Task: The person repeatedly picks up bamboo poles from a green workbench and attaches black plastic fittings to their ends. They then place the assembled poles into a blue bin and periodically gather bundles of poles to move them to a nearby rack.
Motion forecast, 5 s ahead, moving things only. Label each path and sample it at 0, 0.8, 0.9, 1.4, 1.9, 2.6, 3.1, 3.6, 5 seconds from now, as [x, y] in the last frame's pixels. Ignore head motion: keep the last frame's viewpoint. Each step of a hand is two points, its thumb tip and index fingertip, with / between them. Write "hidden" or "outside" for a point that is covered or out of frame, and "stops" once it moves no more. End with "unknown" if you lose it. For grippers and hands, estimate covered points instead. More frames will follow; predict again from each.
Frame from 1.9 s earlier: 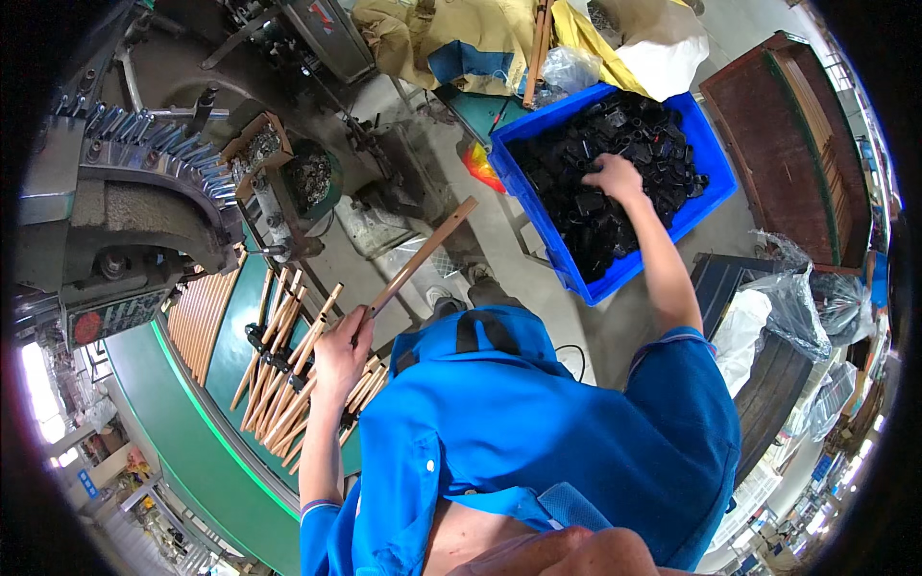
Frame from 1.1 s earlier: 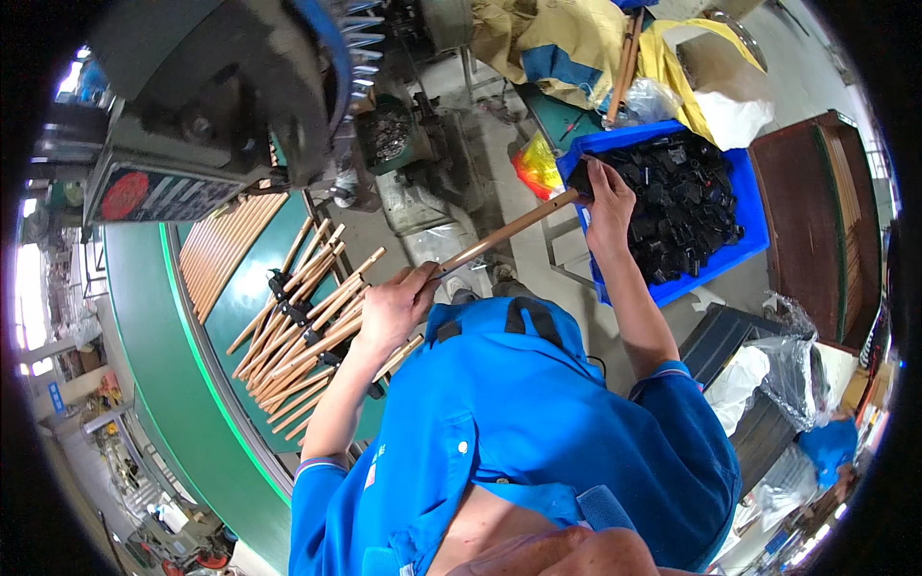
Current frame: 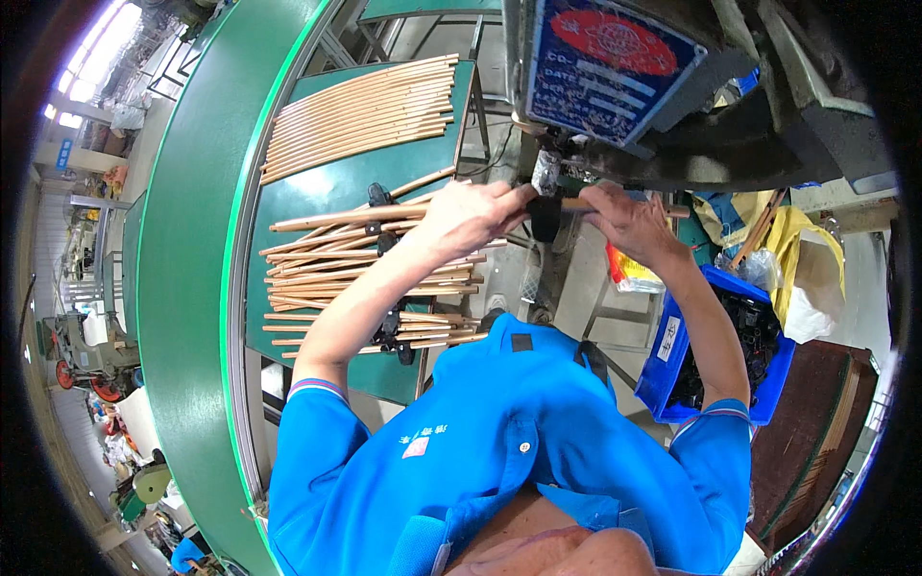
copper-coloured pole: [483, 210] [491, 172] [487, 166] [480, 163] [364, 258] hidden hidden hidden hidden
copper-coloured pole: hidden hidden hidden [337, 154] [337, 154] [349, 165] [425, 284] [586, 313] [496, 284]
black plastic fitting: [545, 217] [560, 185] [558, 183] [570, 171] [393, 256] hidden hidden hidden hidden
left hand: [518, 219]/[528, 193] [533, 186]/[523, 174] [527, 182]/[521, 173] [534, 179]/[535, 175] [379, 264]/[379, 256] [360, 168]/[364, 165] [421, 285]/[425, 271] [548, 308]/[553, 299] [499, 295]/[498, 279]
right hand: [592, 227]/[588, 193] [617, 221]/[622, 191] [596, 202]/[607, 184] [598, 157]/[600, 148] [606, 165]/[609, 160] [592, 181]/[595, 168] [661, 307]/[662, 305] [702, 328]/[721, 326] [644, 289]/[644, 270]

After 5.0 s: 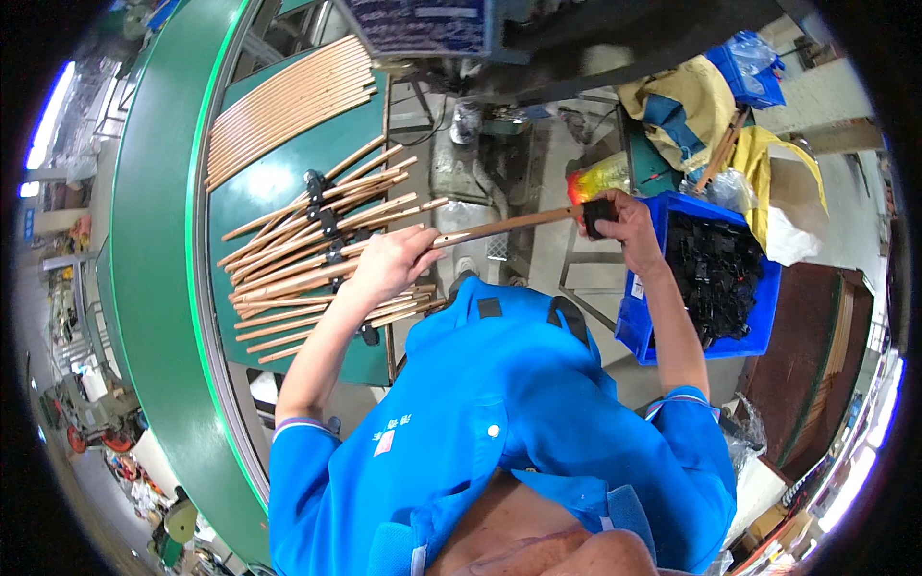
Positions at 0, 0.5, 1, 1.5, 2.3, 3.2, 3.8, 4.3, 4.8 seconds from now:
copper-coloured pole: [421, 245] [381, 246] [380, 162] [386, 121] [356, 136] [290, 246] hidden hidden hidden
copper-coloured pole: hidden hidden hidden hidden [269, 146] [269, 146] [284, 152] [301, 239] [499, 236]
black plastic fitting: [598, 217] [568, 237] [463, 156] [471, 127] [471, 124] [337, 231] hidden hidden hidden
left hand: [438, 256]/[435, 240] [447, 246]/[437, 234] [437, 161]/[428, 145] [452, 131]/[454, 113] [413, 142]/[400, 134] [310, 246]/[306, 239] [296, 147]/[296, 143] [299, 241]/[297, 226] [477, 243]/[480, 227]
right hand: [596, 225]/[593, 205] [563, 245]/[559, 227] [511, 160]/[504, 122] [530, 136]/[525, 110] [526, 112]/[536, 110] [535, 106]/[532, 91] [509, 126]/[506, 119] [586, 200]/[589, 188] [695, 236]/[706, 248]

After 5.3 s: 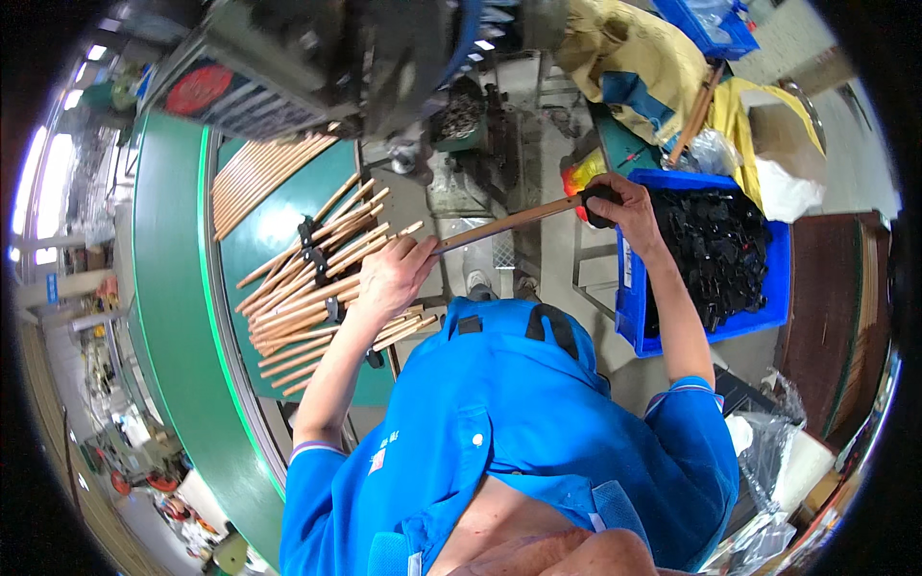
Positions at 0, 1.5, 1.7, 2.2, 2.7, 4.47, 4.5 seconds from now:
copper-coloured pole: [418, 255] [308, 183] [313, 181] [336, 175] [286, 324] hidden hidden
black plastic fitting: [599, 204] [403, 157] [409, 152] [422, 143] [338, 295] hidden hidden
left hand: [435, 260]/[433, 242] [325, 195]/[318, 158] [351, 186]/[342, 159] [388, 167]/[379, 163] [315, 315]/[309, 312] [288, 336]/[300, 313] [287, 337]/[299, 313]
right hand: [589, 201]/[591, 190] [498, 165]/[489, 153] [491, 137]/[494, 129] [492, 118]/[497, 109] [441, 119]/[438, 115] [321, 343]/[332, 328] [320, 343]/[331, 327]

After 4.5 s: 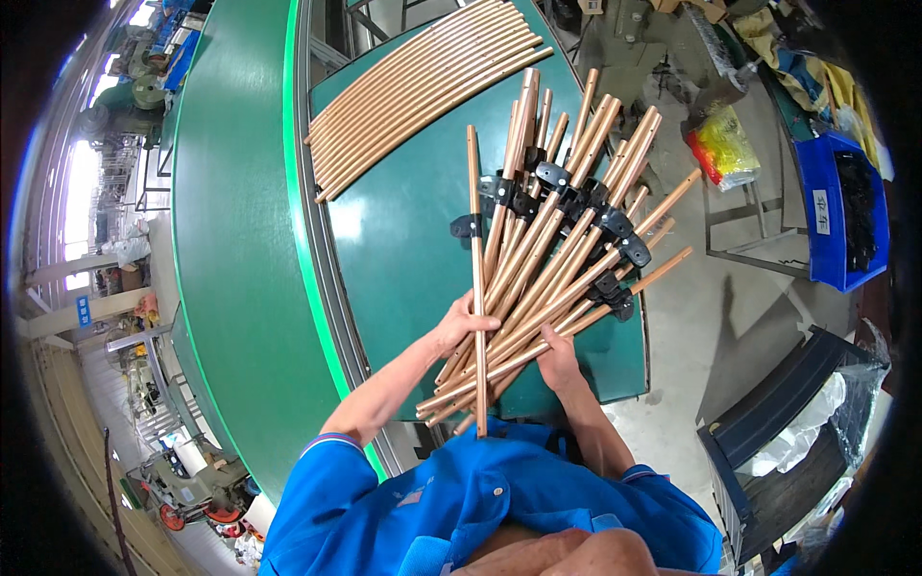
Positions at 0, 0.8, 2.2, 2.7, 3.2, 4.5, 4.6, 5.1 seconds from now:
bundle of poles with black fittings: [547, 259] [544, 253] [263, 259] [253, 249] [250, 227] hidden hidden hidden
left hand: [499, 324]/[498, 289] [517, 352]/[517, 304] [258, 276]/[255, 268] [291, 266]/[283, 246] [302, 269]/[298, 260] [860, 336]/[856, 331] [866, 325]/[862, 319] [888, 260]/[884, 255]
right hand: [540, 328]/[543, 305] [545, 341]/[555, 310] [255, 280]/[259, 230] [299, 238]/[305, 225] [615, 393]/[615, 384] [838, 373]/[834, 371] [842, 363]/[837, 362] unknown

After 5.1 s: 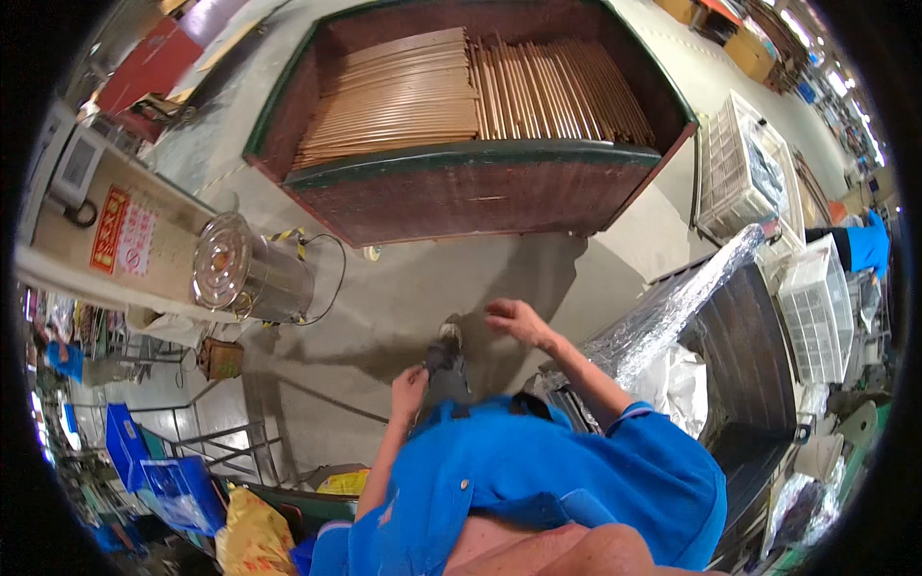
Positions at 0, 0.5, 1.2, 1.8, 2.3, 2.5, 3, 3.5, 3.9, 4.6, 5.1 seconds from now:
bundle of plain copper-coloured poles: [396, 104] [396, 104] [396, 104] [396, 104] [397, 106] [392, 106] [386, 116] [375, 130] [371, 133] [408, 133] [386, 132]
left hand: [427, 377]/[422, 372] [488, 121]/[479, 124] [473, 113]/[450, 119] [386, 161]/[378, 184] [379, 149]/[382, 160] [383, 147]/[385, 155] [390, 124]/[392, 146] [390, 125]/[403, 137] [393, 127]/[403, 132] [427, 123]/[422, 126] [434, 111]/[407, 130]
right hand: [491, 319]/[489, 311] [608, 115]/[618, 117] [528, 69]/[531, 67] [410, 53]/[413, 49] [392, 65]/[395, 52] [384, 68]/[387, 55] [380, 80]/[393, 73] [396, 123]/[392, 107] [388, 118]/[387, 115] [434, 122]/[444, 126] [443, 115]/[426, 120]

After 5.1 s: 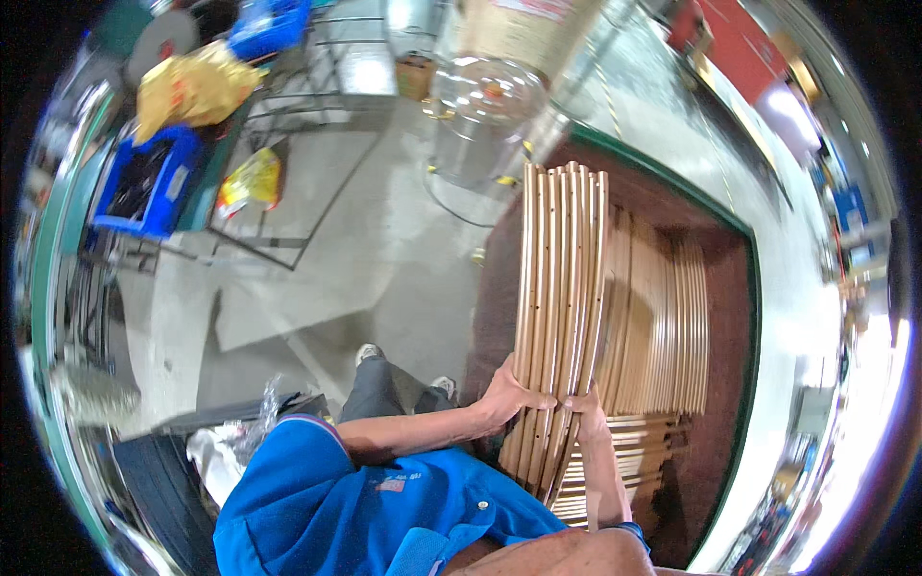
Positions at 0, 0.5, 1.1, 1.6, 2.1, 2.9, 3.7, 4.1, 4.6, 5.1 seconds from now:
bundle of plain copper-coloured poles: [558, 328] [152, 252] [68, 244] [60, 259] [49, 267] [57, 229] [64, 188] [75, 178] [87, 169] [90, 170]
left hand: [551, 401]/[546, 358] [236, 285]/[235, 258] [102, 249]/[107, 248] [48, 253]/[53, 248] [40, 255]/[45, 251] [52, 215]/[57, 213] [68, 201]/[76, 192] [75, 187]/[86, 180] [93, 159]/[98, 149] [100, 145]/[102, 148]
right hand: [560, 402]/[576, 374] [232, 274]/[243, 254] [98, 239]/[106, 238] [48, 245]/[54, 247] [41, 251]/[48, 250] [53, 213]/[59, 212] [71, 199]/[79, 194] [74, 192]/[80, 191] [77, 179]/[76, 187] [80, 185]/[81, 188]

